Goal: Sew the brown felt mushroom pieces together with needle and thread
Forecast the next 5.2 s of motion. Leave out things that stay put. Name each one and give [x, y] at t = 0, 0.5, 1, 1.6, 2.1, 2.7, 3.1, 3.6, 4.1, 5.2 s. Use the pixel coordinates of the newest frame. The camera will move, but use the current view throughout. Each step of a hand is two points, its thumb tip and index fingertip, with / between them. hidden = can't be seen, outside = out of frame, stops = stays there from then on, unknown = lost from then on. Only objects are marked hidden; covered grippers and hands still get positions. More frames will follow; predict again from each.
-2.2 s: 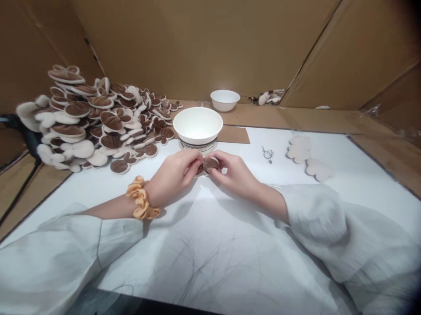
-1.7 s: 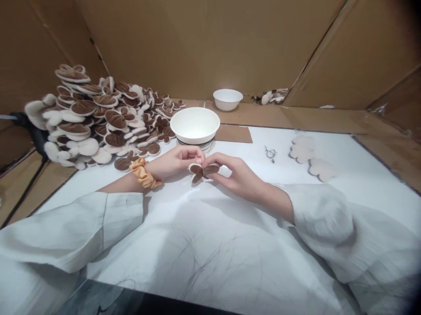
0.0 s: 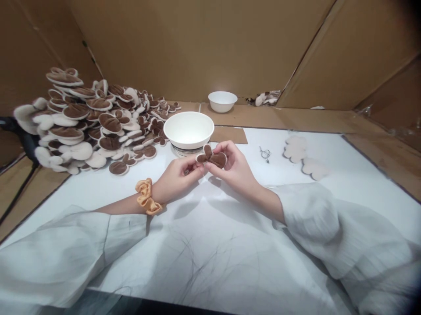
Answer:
brown felt bunny-shaped piece with white edge: [213, 157] [215, 159] [215, 158] [215, 157] [216, 163] [212, 171] [210, 168] [219, 156] [219, 157] [213, 160]
left hand: [207, 168]/[203, 175] [206, 167]/[197, 176] [202, 167]/[202, 173] [200, 157]/[200, 163] [195, 166]/[198, 168] [202, 162]/[204, 169] [203, 160]/[203, 167] [206, 164]/[207, 170] [210, 168]/[212, 169] [206, 168]/[211, 169]
right hand: [209, 165]/[217, 154] [208, 162]/[218, 156] [213, 162]/[212, 157] [216, 161]/[212, 157] [218, 167]/[212, 163] [211, 177]/[207, 173] [210, 179]/[202, 162] [213, 159]/[215, 153] [213, 155]/[222, 153] [211, 162]/[220, 158]

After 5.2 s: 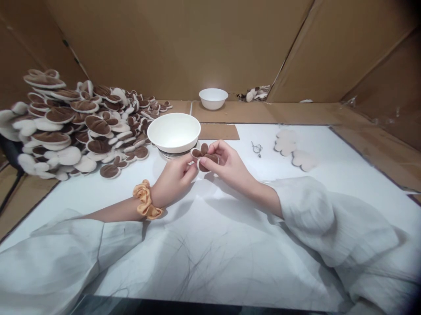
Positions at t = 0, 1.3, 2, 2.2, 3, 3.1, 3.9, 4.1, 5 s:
brown felt bunny-shaped piece with white edge: [205, 158] [213, 157] [231, 135] [230, 135] [214, 147] [214, 149] [215, 159] [215, 158] [215, 149]
stack of white bowls with a dark band: [174, 136] [174, 136] [174, 136] [174, 136] [192, 117] stops
left hand: [198, 167]/[203, 167] [198, 168]/[203, 174] [209, 172]/[218, 165] [208, 190]/[226, 183] [192, 133]/[198, 123] [191, 129]/[195, 118] [207, 150]/[205, 156] [205, 149]/[204, 156] [210, 154]/[210, 151]
right hand: [203, 160]/[212, 155] [211, 160]/[212, 156] [227, 137]/[234, 131] [225, 137]/[230, 132] [213, 155]/[213, 142] [212, 156]/[212, 143] [212, 148]/[220, 160] [213, 146]/[218, 159] [212, 155]/[211, 154]

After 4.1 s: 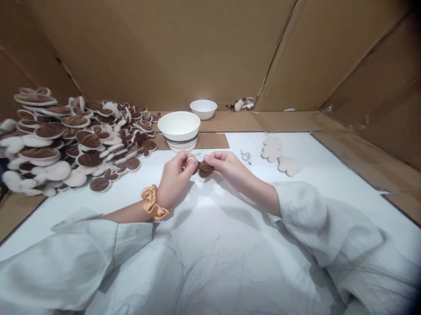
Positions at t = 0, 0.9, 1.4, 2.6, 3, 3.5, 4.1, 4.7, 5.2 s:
brown felt bunny-shaped piece with white edge: [205, 168] [205, 159] [207, 162] [209, 165] [206, 164] [209, 166] stops
left hand: [196, 159]/[195, 166] [200, 164]/[200, 160] [202, 167]/[202, 162] [205, 173]/[202, 171] [204, 171]/[199, 168] [204, 173]/[202, 170] [204, 175]/[201, 172] [203, 173]/[201, 169] [204, 169]/[207, 163]
right hand: [202, 157]/[208, 169] [202, 165]/[201, 164] [208, 170]/[206, 170] [213, 167]/[220, 172] [210, 167]/[211, 171] [212, 169]/[217, 173] [216, 167]/[215, 175] [218, 171]/[213, 155] [215, 171]/[215, 166]

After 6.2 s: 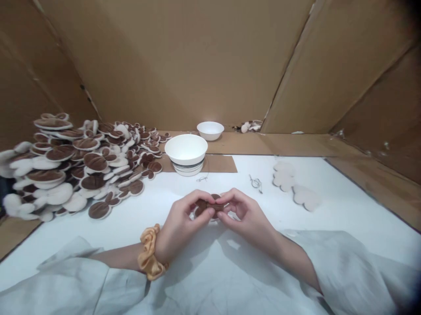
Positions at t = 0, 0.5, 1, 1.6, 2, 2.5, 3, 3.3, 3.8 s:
brown felt bunny-shaped piece with white edge: [211, 206] [210, 207] [205, 200] [207, 201] [208, 200] [211, 195] [212, 197] stops
left hand: [213, 209]/[215, 203] [212, 208]/[208, 208] [210, 200]/[201, 201] [208, 200]/[205, 204] [208, 199]/[207, 204] [210, 194]/[207, 195] [212, 195]/[209, 196] [215, 196]/[214, 200] [218, 195]/[217, 200]
right hand: [218, 212]/[218, 205] [213, 215]/[213, 202] [210, 210]/[214, 190] [205, 206]/[208, 208] [206, 205]/[207, 208] [211, 207]/[212, 206] [209, 206]/[214, 210] [212, 204]/[213, 206] [213, 204]/[214, 207]

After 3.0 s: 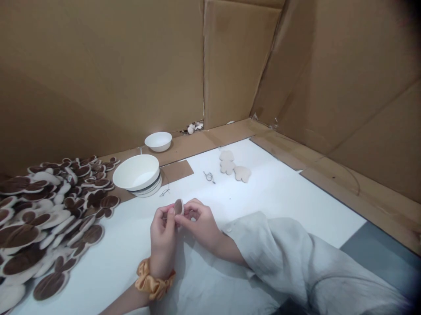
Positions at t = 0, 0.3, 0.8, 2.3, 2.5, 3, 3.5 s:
brown felt bunny-shaped piece with white edge: [176, 208] [178, 210] [178, 210] [184, 214] stops
left hand: [175, 208]/[175, 208] [178, 207]/[179, 210] [180, 205]/[182, 209] [186, 217]/[185, 211] [185, 217]/[185, 214] [182, 215]/[181, 216] [182, 216]/[183, 218]
right hand: [175, 218]/[181, 219] [178, 215]/[179, 216] [178, 214]/[180, 217] [190, 216]/[189, 212] [189, 216]/[194, 215] [190, 218]/[188, 211] [189, 217]/[195, 214]

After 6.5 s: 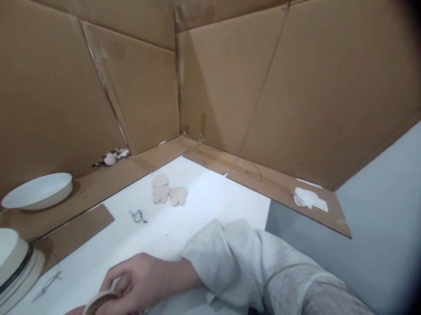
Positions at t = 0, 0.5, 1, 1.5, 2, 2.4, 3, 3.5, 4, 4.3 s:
brown felt bunny-shaped piece with white edge: hidden outside outside [59, 295] [58, 300] [62, 299] [63, 311] outside outside outside

